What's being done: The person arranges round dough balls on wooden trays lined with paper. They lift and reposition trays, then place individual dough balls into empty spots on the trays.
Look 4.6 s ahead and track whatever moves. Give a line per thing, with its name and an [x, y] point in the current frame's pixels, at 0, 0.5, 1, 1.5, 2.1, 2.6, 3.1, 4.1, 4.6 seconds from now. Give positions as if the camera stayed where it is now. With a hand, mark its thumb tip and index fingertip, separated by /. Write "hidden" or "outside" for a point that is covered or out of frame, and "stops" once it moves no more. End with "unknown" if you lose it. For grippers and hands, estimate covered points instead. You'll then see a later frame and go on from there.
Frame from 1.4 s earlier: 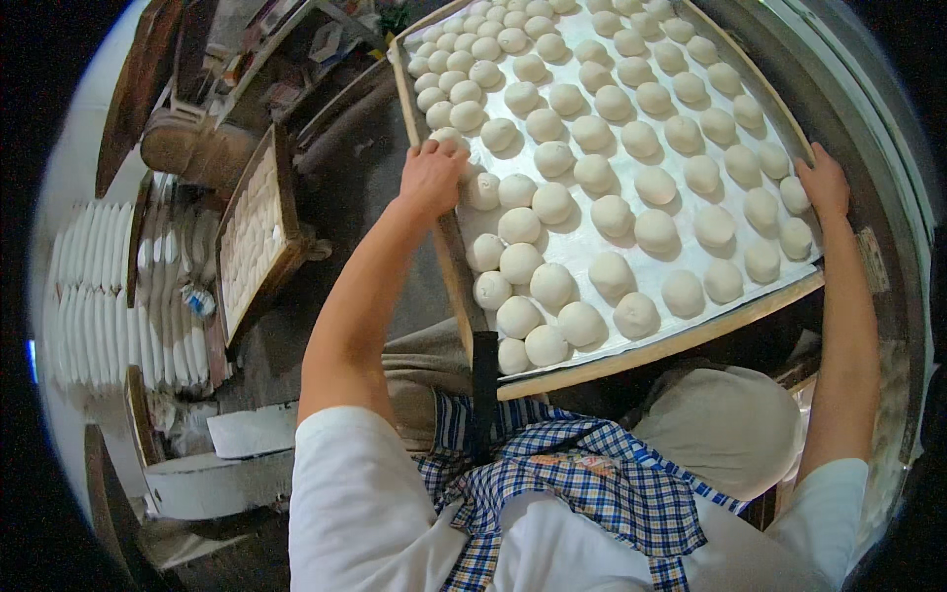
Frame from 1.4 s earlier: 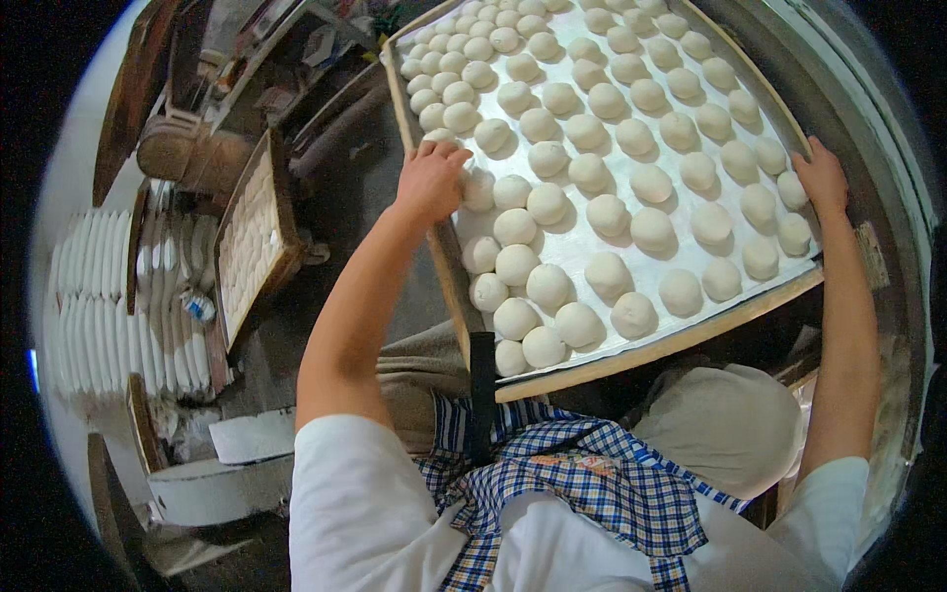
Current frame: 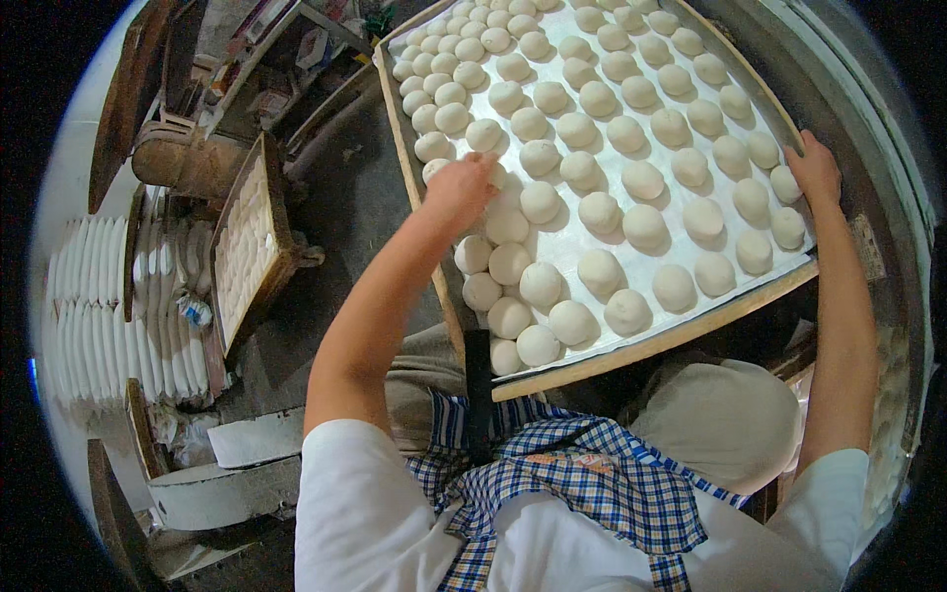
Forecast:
round white dough ball: [434, 147] [434, 147] [434, 147] [426, 134] [396, 141] [435, 145] stops
round white dough ball: [453, 118] [453, 118] [453, 118] [453, 118] [453, 118] [453, 118] [461, 108] [476, 118] [476, 118]
left hand: [490, 188]/[489, 167] [480, 154]/[497, 123] [439, 130]/[421, 117] [446, 147]/[423, 117] [369, 121]/[416, 118] [443, 149]/[433, 132] [475, 122]/[456, 94] [438, 94]/[433, 94] [436, 148]/[426, 134]

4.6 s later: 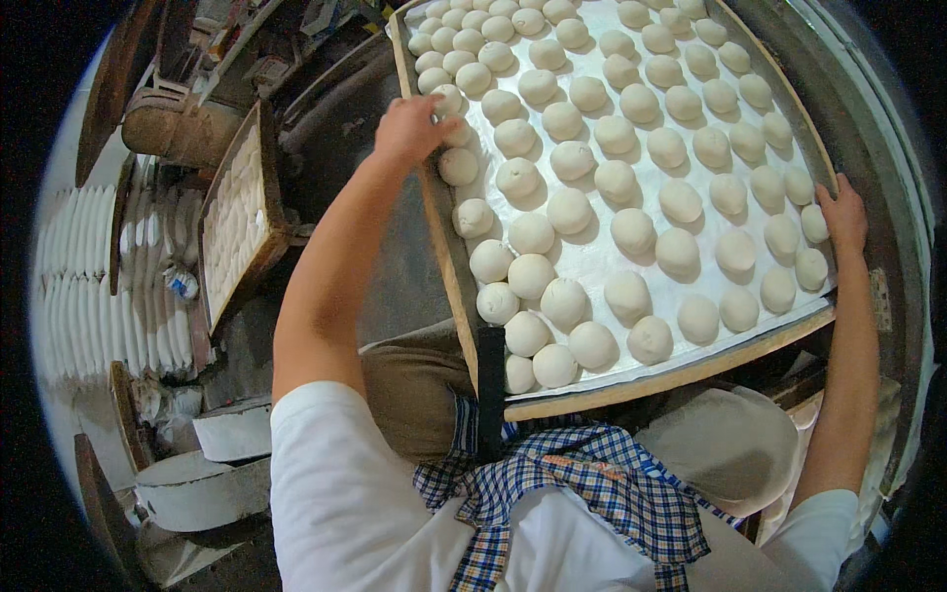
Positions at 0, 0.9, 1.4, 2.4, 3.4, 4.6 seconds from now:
round white dough ball: [531, 275] [531, 275] [531, 275] [531, 275] [596, 249] [586, 253]
left hand: [454, 134]/[443, 117] [491, 230]/[492, 199] [485, 268]/[478, 213] [507, 238]/[489, 220] [588, 264]/[596, 228] [531, 240]/[533, 204]

